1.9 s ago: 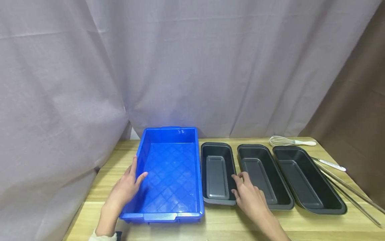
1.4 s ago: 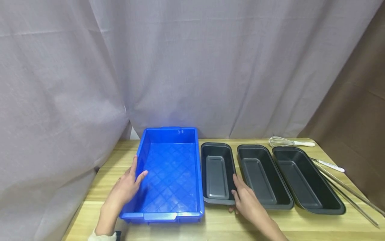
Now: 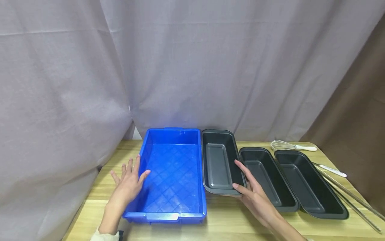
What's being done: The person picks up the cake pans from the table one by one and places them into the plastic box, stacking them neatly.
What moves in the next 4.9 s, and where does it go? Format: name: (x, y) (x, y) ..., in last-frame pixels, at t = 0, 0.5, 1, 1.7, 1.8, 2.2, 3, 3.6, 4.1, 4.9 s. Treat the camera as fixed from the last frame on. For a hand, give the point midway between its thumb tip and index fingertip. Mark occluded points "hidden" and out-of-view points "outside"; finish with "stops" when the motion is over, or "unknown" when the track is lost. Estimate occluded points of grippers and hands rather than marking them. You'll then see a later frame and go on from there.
dark metal loaf pan: (222, 163) (201, 157) (183, 156) (170, 159) (169, 159) (167, 165) stops
right hand: (240, 172) (220, 165) (201, 162) (185, 163) (185, 164) (183, 171) (186, 169) (279, 169) (290, 178) (285, 179)

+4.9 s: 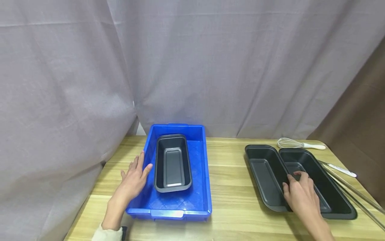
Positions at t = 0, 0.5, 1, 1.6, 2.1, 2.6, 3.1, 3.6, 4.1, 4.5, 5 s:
dark metal loaf pan: (273, 177) (272, 177) (262, 177) (260, 178) (260, 178) (258, 178) (252, 172) (243, 166) (227, 161) (208, 158) (189, 158)
right hand: (292, 178) (295, 177) (285, 178) (278, 185) (279, 186) (275, 188) (268, 184) (257, 183) (240, 183) (221, 176) (202, 174)

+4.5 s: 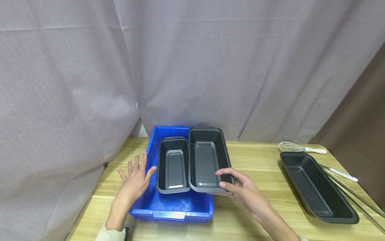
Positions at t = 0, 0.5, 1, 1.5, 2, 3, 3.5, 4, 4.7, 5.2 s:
dark metal loaf pan: (210, 160) (191, 160) (179, 161) (175, 163) stops
dark metal loaf pan: (316, 187) (316, 187) (316, 187) (316, 187) (316, 187) (316, 187) (316, 187) (316, 187) (303, 182) (299, 181)
right hand: (223, 178) (204, 176) (190, 175) (187, 174) (187, 172) (196, 178) (300, 181) (334, 188) (324, 191) (320, 188)

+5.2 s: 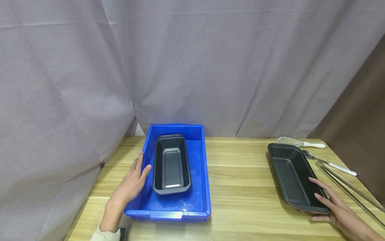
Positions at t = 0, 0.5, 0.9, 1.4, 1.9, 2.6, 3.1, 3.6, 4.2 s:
dark metal loaf pan: (297, 177) (295, 177) (284, 174) (258, 164) (236, 158) (196, 152) (178, 155) (172, 159) (170, 162)
right hand: (319, 184) (316, 188) (303, 186) (279, 179) (255, 175) (213, 167) (193, 166) (184, 170) (184, 175)

